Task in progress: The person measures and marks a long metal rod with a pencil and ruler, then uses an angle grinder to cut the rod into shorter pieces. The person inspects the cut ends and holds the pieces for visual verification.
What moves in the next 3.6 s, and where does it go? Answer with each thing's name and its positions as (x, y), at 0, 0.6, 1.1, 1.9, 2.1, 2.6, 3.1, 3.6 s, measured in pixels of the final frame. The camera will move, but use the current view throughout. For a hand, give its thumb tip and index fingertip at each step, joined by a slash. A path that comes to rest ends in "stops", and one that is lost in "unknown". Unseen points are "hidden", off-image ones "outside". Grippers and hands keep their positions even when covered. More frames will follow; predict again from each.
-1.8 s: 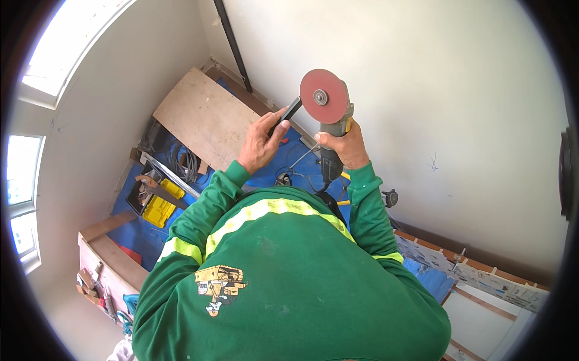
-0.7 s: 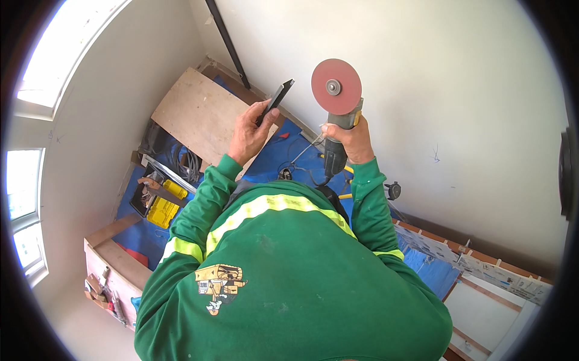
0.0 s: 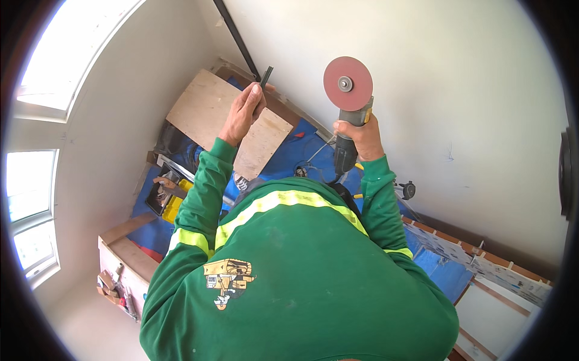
angle grinder with red disc: (351, 116) (353, 120) (338, 122) (346, 119) (356, 120) (368, 117) (369, 113) (371, 110)
long black metal strip: (256, 94) (250, 120) (245, 142) (284, 100) (290, 102) (295, 109) (297, 110) (300, 108)
left hand: (257, 83)/(272, 90) (256, 54)/(257, 61) (276, 79)/(276, 74) (299, 100)/(296, 90) (303, 103)/(299, 92) (305, 109)/(305, 99) (306, 109)/(308, 98) (310, 108)/(310, 98)
right hand: (336, 124)/(341, 112) (338, 129)/(345, 117) (322, 130)/(329, 116) (333, 132)/(341, 109) (344, 131)/(351, 109) (358, 129)/(366, 105) (361, 124)/(369, 103) (363, 120)/(373, 100)

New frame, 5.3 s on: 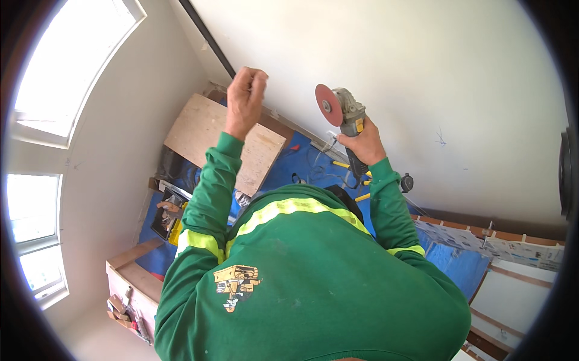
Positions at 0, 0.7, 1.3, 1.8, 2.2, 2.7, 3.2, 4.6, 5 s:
angle grinder with red disc: (349, 125) (333, 120) (328, 109) (299, 107) (264, 112) (244, 138) (241, 144) (240, 149) (240, 149)
long black metal strip: hidden (234, 140) (294, 146) (292, 155) (277, 170) (170, 155) (130, 274) (233, 359) outside
left hand: (262, 75)/(263, 80) (252, 105)/(240, 94) (316, 172)/(303, 138) (309, 169)/(292, 137) (300, 169)/(283, 139) (176, 151)/(170, 146) (105, 283)/(103, 279) outside outside
right hand: (340, 135)/(348, 119) (329, 132)/(328, 135) (313, 124)/(314, 122) (313, 111)/(300, 115) (281, 123)/(281, 123) (262, 148)/(267, 151) (252, 157)/(260, 143) (268, 171)/(269, 153) (244, 276)/(232, 272)

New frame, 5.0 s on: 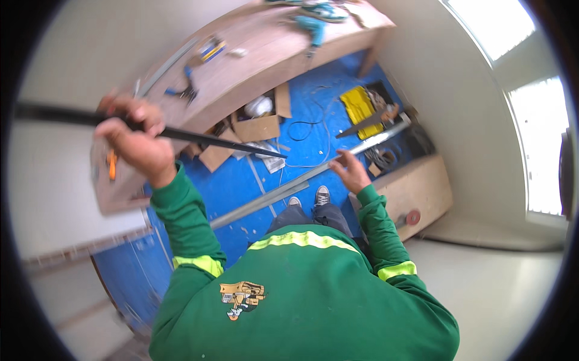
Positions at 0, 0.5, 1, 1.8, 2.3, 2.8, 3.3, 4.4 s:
long black metal strip: (185, 135) (128, 267) (117, 294) (96, 286) (77, 271) (81, 284) (80, 303) (118, 355)
left hand: (95, 124)/(123, 94) (72, 309)/(66, 284) (98, 300)/(101, 289) (102, 279)/(105, 276) (88, 267)/(87, 267) (84, 275)/(82, 277) (80, 297)/(78, 299) (128, 351)/(131, 354)
right hand: (330, 163)/(337, 150) (291, 109)/(290, 98) (165, 191)/(164, 183) (56, 280)/(57, 278) (43, 247)/(43, 249) (43, 263)/(40, 260) (72, 303)/(73, 303) (102, 355)/(108, 358)

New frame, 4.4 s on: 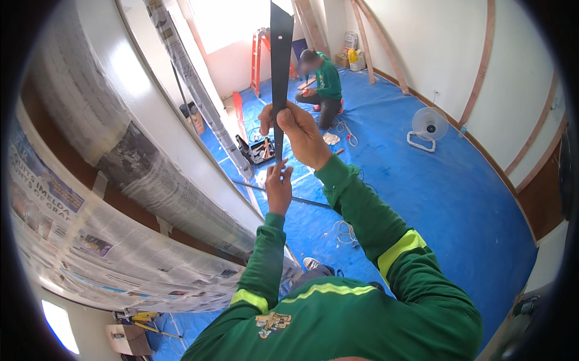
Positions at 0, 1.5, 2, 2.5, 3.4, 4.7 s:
long black metal strip: (279, 149) (234, 122) (213, 121) (199, 138) (152, 131) (108, 161)
left hand: (292, 169)/(285, 160) (245, 134)/(237, 136) (215, 138)/(212, 137) (200, 147)/(197, 146) (157, 130)/(154, 131) (103, 160)/(103, 162)
right hand: (280, 111)/(262, 120) (216, 87)/(210, 95) (219, 99)/(215, 98) (206, 122)/(197, 121) (151, 110)/(149, 105) (164, 149)/(165, 150)

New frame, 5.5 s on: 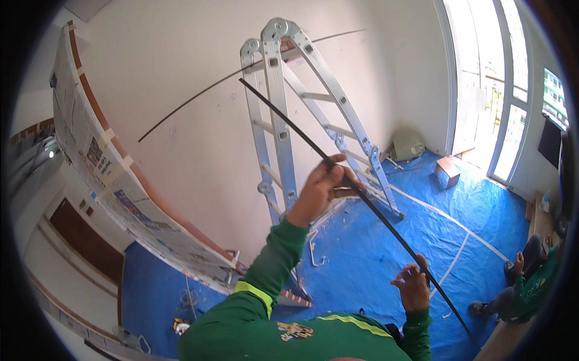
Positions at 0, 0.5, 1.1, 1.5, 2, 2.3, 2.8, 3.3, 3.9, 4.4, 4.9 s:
long black metal strip: (360, 193) (353, 215) (263, 189) (258, 196) (258, 190) (259, 191) (281, 196) (321, 221) (387, 270) (329, 300) (222, 313)
left hand: (336, 166)/(345, 158) (300, 176)/(315, 168) (168, 157)/(174, 143) (160, 159)/(167, 144) (158, 154)/(164, 141) (158, 154)/(164, 140) (175, 148)/(181, 135) (201, 151)/(209, 140) (318, 242)/(322, 244) (247, 320)/(252, 321) (144, 294)/(146, 293)
right hand: (424, 275)/(417, 254) (417, 265)/(404, 245) (303, 212)/(311, 200) (270, 213)/(273, 192) (269, 205)/(274, 187) (264, 208)/(270, 186) (279, 222)/(287, 184) (323, 256)/(331, 199) (435, 310)/(431, 286) (487, 160)/(479, 169) (378, 304)/(378, 297)

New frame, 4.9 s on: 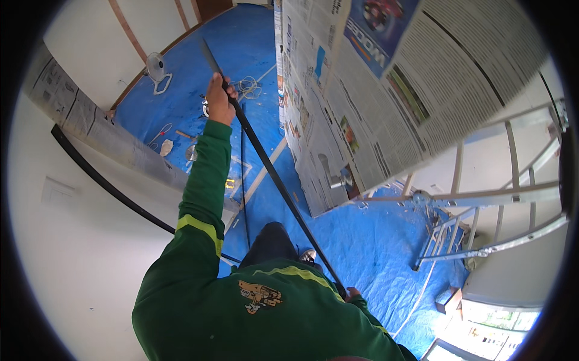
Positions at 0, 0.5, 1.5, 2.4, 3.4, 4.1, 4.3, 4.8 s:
long black metal strip: (270, 167) (221, 61) outside outside outside outside outside outside
left hand: (216, 74)/(221, 75) (191, 5)/(196, 5) outside outside outside outside outside outside
right hand: (338, 291)/(344, 288) (323, 241)/(325, 237) (293, 146)/(296, 149) (254, 108)/(256, 116) (256, 84)/(260, 90) (238, 82)/(241, 87) (253, 75)/(254, 80) (279, 62)/(280, 68)

